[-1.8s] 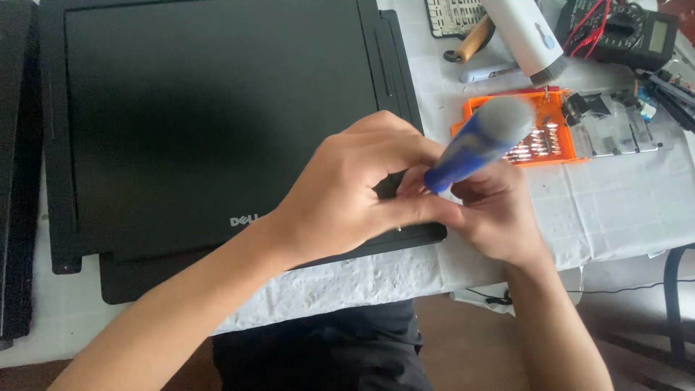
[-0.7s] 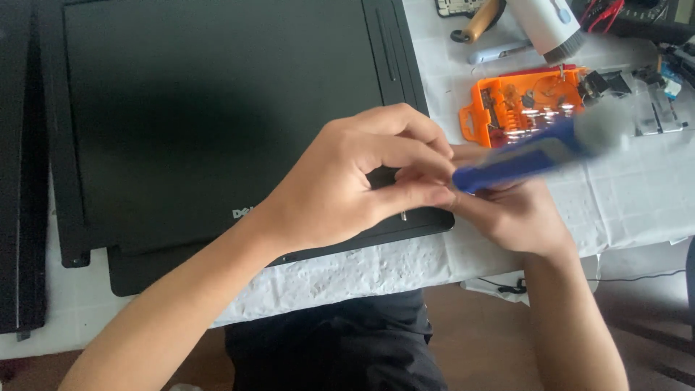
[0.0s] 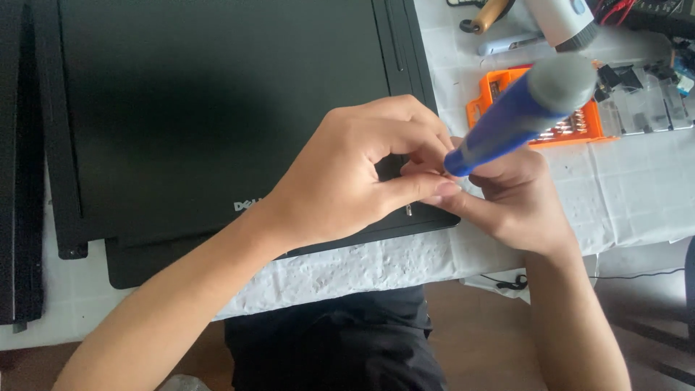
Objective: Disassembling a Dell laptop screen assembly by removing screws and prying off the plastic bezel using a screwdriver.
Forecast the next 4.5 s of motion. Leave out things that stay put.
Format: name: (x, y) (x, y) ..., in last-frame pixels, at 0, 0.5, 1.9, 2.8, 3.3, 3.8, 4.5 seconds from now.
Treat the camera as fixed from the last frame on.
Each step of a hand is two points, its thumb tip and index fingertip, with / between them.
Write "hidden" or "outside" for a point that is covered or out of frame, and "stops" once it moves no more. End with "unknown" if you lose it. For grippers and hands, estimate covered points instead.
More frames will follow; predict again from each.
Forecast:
blue and grey screwdriver: (489, 136) (478, 120) (475, 118) (385, 75) stops
left hand: (457, 188)/(446, 184) (452, 182)/(457, 180) (448, 171)/(444, 179) (404, 119)/(395, 129) (403, 118)/(393, 132) stops
right hand: (434, 194)/(425, 175) (435, 180)/(429, 180) (442, 186)/(437, 173) (442, 203)/(425, 190) (453, 201)/(426, 196) (443, 202)/(426, 194) (448, 205)/(434, 207)

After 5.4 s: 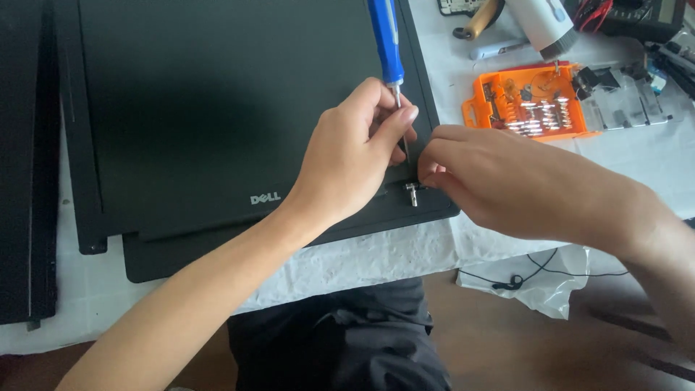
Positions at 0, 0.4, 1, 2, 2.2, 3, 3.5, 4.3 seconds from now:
blue and grey screwdriver: (390, 60) (391, 60) (392, 63) (391, 58) (392, 61) (396, 62) (418, 63) (418, 69)
left hand: (412, 111)/(401, 127) (412, 110)/(399, 127) (414, 111)/(405, 125) (414, 112)/(401, 127) (416, 114)/(404, 126) (416, 112)/(404, 131) (430, 126)/(422, 137) (431, 130)/(426, 133)
right hand: (436, 173)/(447, 195) (438, 178)/(436, 189) (458, 193)/(429, 191) (437, 175)/(443, 195) (440, 175)/(436, 190) (444, 180)/(437, 179) (442, 192)/(435, 178) (441, 189)/(440, 184)

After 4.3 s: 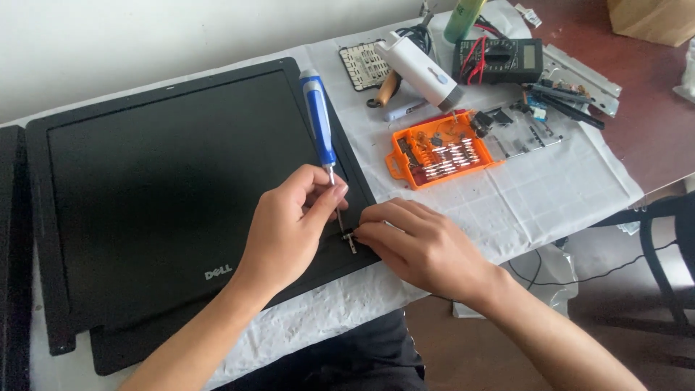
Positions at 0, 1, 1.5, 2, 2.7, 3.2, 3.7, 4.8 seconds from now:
blue and grey screwdriver: (324, 147) (323, 146) (322, 146) (320, 147) (321, 146) (320, 146) (322, 147) (342, 168)
small black wired speaker: (482, 122) (479, 122) (480, 119) (483, 123) (420, 174) (383, 215) (370, 220) (427, 172)
small black wired speaker: (500, 117) hidden hidden hidden (388, 185) (396, 192) stops
left hand: (343, 191)/(344, 193) (340, 191)/(341, 195) (340, 191)/(339, 197) (337, 190)/(335, 201) (336, 189)/(334, 198) (338, 189)/(335, 194) (338, 188)/(334, 195) (319, 193)/(329, 194)
right hand: (363, 237)/(362, 233) (479, 136)/(481, 121) (471, 140)/(473, 133) (483, 142)/(493, 122) (432, 173)/(425, 155) (382, 224)/(378, 196) (366, 241)/(367, 204) (443, 175)/(422, 175)

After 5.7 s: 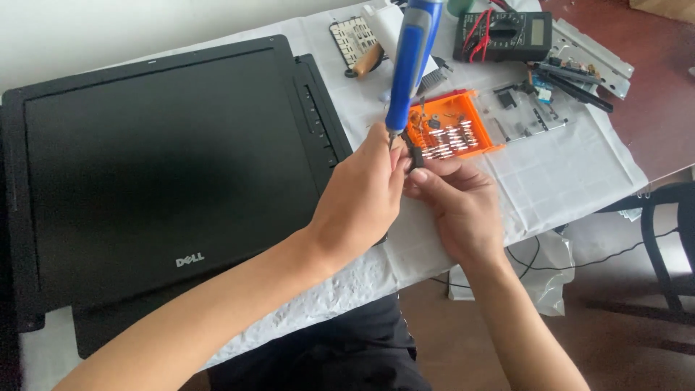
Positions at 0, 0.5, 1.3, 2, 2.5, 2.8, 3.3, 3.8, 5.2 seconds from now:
blue and grey screwdriver: (400, 103) (359, 65) (435, 42) (458, 19) (465, 18) (447, 10) outside (440, 31) (542, 28)
small black wired speaker: (416, 155) (534, 111) (620, 52) (496, 179) (508, 142) (495, 135) (485, 147) (546, 137) (576, 169)
small black wired speaker: (390, 176) (390, 176) (450, 112) (452, 121) (454, 127) (455, 132) (436, 141) hidden (380, 149)
left hand: (406, 160)/(396, 160) (387, 137)/(375, 136) (447, 120)/(436, 98) (471, 89)/(456, 86) (481, 95)/(456, 88) (487, 73)/(458, 69) (501, 61)/(495, 68) (445, 107)/(441, 102) (497, 87)/(500, 95)
right hand: (419, 175)/(426, 168) (538, 125)/(543, 118) (646, 59)/(631, 62) (498, 181)/(498, 180) (527, 145)/(518, 130) (510, 139)/(499, 127) (460, 152)/(450, 134) (558, 101)/(524, 118) (547, 153)/(538, 152)

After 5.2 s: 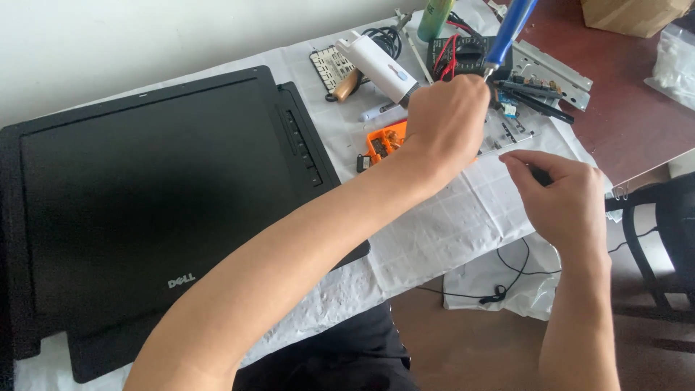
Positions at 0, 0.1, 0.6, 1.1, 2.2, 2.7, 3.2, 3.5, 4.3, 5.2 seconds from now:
blue and grey screwdriver: (498, 52) (499, 43) (468, 56) (438, 30) (397, 99) (234, 186) (168, 178) (172, 183) (182, 184) (106, 193)
small black wired speaker: (541, 176) (539, 177) (442, 220) (368, 195) hidden (365, 193) stops
thin metal bracket rail: (417, 54) (417, 54) (417, 54) hidden (446, 86) (454, 89) (465, 87) (477, 77) (468, 70) (462, 137)
left hand: (464, 104)/(467, 111) (456, 102)/(463, 113) (459, 115)/(457, 106) (464, 117)/(449, 95) (424, 136)/(383, 179) (232, 221)/(218, 250) (165, 211)/(175, 256) (167, 212)/(176, 256) (180, 220)/(189, 259) (100, 228)/(131, 268)
right hand: (511, 162)/(505, 162) (511, 164)/(506, 164) (435, 197)/(416, 194) (376, 207)/(370, 185) (460, 112)/(464, 104) (489, 121)/(483, 118) (517, 107)/(508, 112) (521, 94)/(517, 97) (536, 88)/(502, 96) (462, 155)/(465, 142)

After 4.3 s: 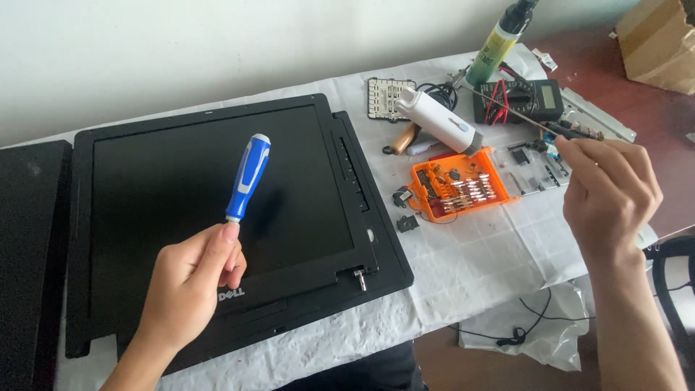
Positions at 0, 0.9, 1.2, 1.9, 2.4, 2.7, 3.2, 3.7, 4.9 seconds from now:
blue and grey screwdriver: (239, 203) (177, 208) (176, 215) (83, 200) (89, 246) (36, 295) (56, 286) (66, 287) (19, 318)
Dell laptop screen assembly: (217, 209) (217, 209) (217, 209) (217, 203) (229, 205) (226, 208) (212, 201) (122, 230) (122, 230)
thin metal bracket rail: (521, 116) (510, 179) (510, 185) (510, 185) hidden hidden hidden hidden hidden
left hand: (234, 238)/(236, 277) (169, 241)/(188, 282) (171, 243)/(189, 277) (72, 229)/(99, 255) (81, 300)/(131, 284) (81, 328)/(91, 329) (90, 322)/(108, 311) (110, 320)/(128, 312) outside/(1, 250)
right hand: (591, 140)/(555, 144) (509, 197)/(513, 185) (400, 154)/(401, 147) (330, 164)/(341, 142) (376, 129)/(376, 116) (371, 129)/(374, 110) (334, 141)/(352, 115) (63, 319)/(38, 269) (75, 328)/(55, 333)

